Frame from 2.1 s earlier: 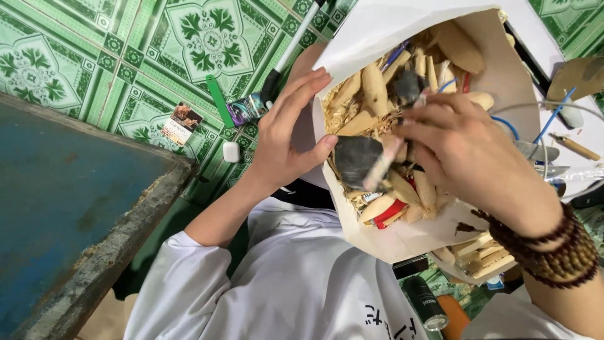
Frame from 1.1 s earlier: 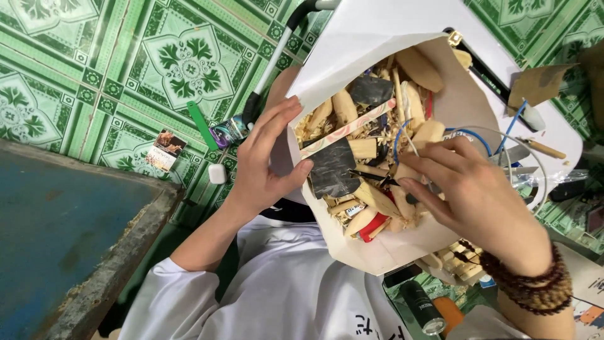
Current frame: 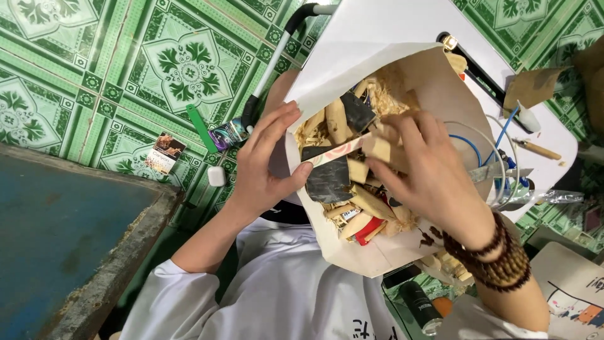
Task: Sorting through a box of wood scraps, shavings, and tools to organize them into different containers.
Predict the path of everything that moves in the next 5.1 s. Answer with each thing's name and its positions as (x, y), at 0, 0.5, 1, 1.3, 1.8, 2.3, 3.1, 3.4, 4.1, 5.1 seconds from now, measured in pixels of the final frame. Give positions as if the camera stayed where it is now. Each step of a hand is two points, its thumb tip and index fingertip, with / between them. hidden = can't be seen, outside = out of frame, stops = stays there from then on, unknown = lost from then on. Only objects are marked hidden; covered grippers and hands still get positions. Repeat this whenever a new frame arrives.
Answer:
large white cardboard box of wood scraps: (385, 156) (394, 154) (392, 151) (392, 158) (391, 165) (384, 168) (381, 169) (379, 168) (374, 169) (384, 168)
black sandpaper square: (327, 174) (327, 174) (327, 174) (327, 174) (327, 174) (327, 174) (327, 174) (323, 167) (390, 137) hidden
pink patterned nail file: (342, 150) (349, 180) (424, 109) (451, 116) (451, 116) (451, 116) (451, 116) (451, 116) hidden hidden
blue wire: (467, 144) (467, 144) (467, 144) (467, 144) (467, 144) (467, 144) (467, 144) (467, 144) (443, 107) (417, 160)
right hand: (370, 162)/(383, 129) (384, 217)/(386, 184) (439, 161)/(457, 136) (451, 210)/(461, 205) (397, 168)/(405, 159) (383, 202)/(389, 192) (356, 186)/(389, 176) (327, 199)/(308, 188) (385, 149)/(371, 159) (359, 158)/(367, 150)

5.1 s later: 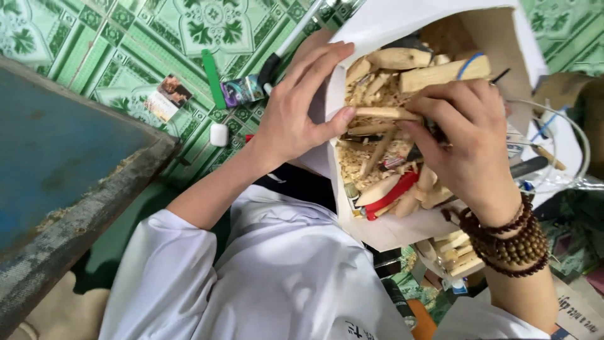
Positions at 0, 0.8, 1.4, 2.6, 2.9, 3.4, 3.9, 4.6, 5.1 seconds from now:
large white cardboard box of wood scraps: (432, 123) (405, 135) (377, 119) (369, 111) (373, 109) (374, 109) (379, 116) stops
flat oval carved wood piece: (389, 113) outside outside outside outside outside outside outside outside
left hand: (351, 110)/(348, 52) (345, 99)/(337, 44) (338, 87)/(315, 36) (324, 76)/(302, 33) (325, 78)/(302, 30) (323, 77)/(304, 31) (329, 82)/(313, 41) stops
right hand: (400, 115)/(411, 106) outside outside outside outside outside outside outside outside

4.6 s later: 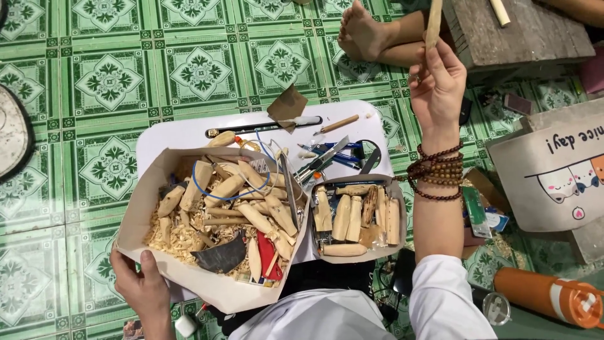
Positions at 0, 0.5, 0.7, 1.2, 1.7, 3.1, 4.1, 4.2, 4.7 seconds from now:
flat oval carved wood piece: (434, 19) (422, 23) (411, 33) (389, 58) (382, 86) (358, 106) stops
right hand: (428, 50)/(429, 39) (427, 55)/(428, 39) (424, 59)/(423, 41) (421, 60)/(404, 61) (400, 89)/(396, 79) (386, 101)/(376, 91) (276, 235)/(274, 227) (258, 249)/(241, 230) (244, 244)/(212, 243)

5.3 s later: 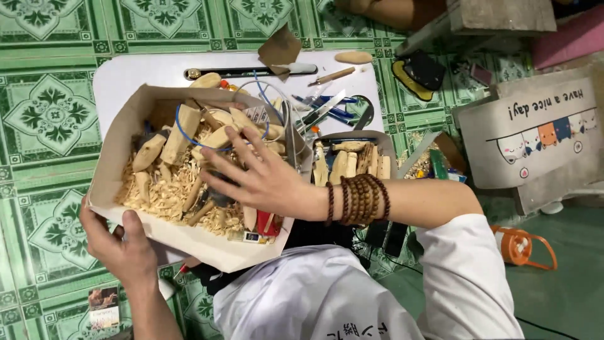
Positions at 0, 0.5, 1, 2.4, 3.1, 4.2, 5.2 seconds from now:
flat oval carved wood piece: (354, 58) (354, 58) hidden (381, 42) (391, 48) (393, 46) (404, 38)
black sandpaper square: (220, 189) (215, 179) (154, 188) stops
left hand: (127, 212)/(98, 190) (128, 215)/(99, 193) (126, 216)/(103, 203) (130, 207)/(102, 191) (127, 209)/(98, 192) (127, 210)/(95, 192) unknown
right hand: (243, 174)/(202, 167) (274, 188)/(227, 160) (348, 72)/(339, 73) (379, 53)/(383, 37) (393, 52)/(393, 35) (393, 61)/(381, 34) (408, 42)/(390, 33)

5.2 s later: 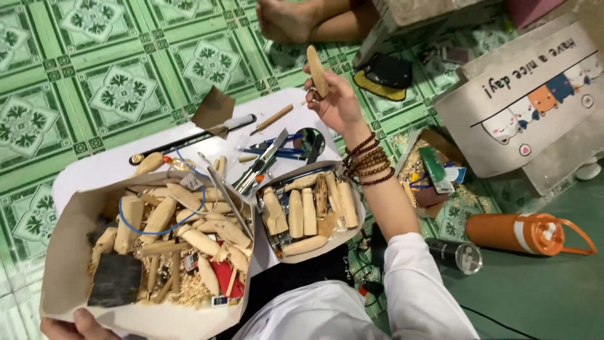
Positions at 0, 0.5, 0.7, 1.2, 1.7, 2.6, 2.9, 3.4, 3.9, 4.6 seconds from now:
large white cardboard box of wood scraps: hidden hidden hidden (155, 258) (168, 251) (162, 244) (157, 249) (147, 258) (150, 256) (144, 257)
flat oval carved wood piece: (317, 71) (320, 73) (321, 78) (315, 71) (283, 91) (271, 110) stops
right hand: (321, 74)/(305, 70) (323, 73)/(307, 75) (326, 70)/(311, 84) (323, 68)/(302, 67) (287, 98)/(284, 89) (272, 112)/(270, 108) (228, 245)/(205, 244) (161, 290)/(136, 272) (209, 251)/(209, 219) (200, 244)/(172, 232)

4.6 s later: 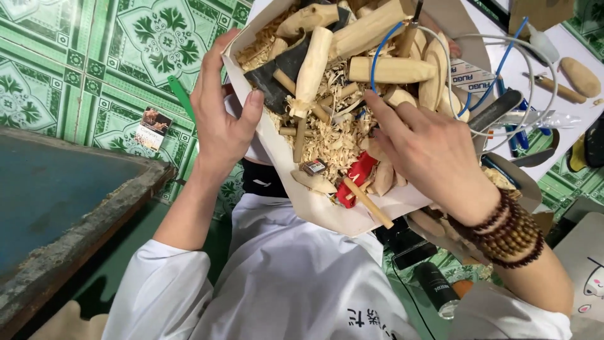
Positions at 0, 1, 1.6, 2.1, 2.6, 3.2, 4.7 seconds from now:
blue wire: (376, 61) (376, 61) (440, 59) (452, 64) (439, 112) stops
right hand: (376, 134)/(373, 94) (358, 124)/(346, 94) (370, 106)/(394, 59) (389, 132)/(409, 81) (327, 194)/(313, 151) (343, 191)/(366, 118) (386, 139)/(407, 123)

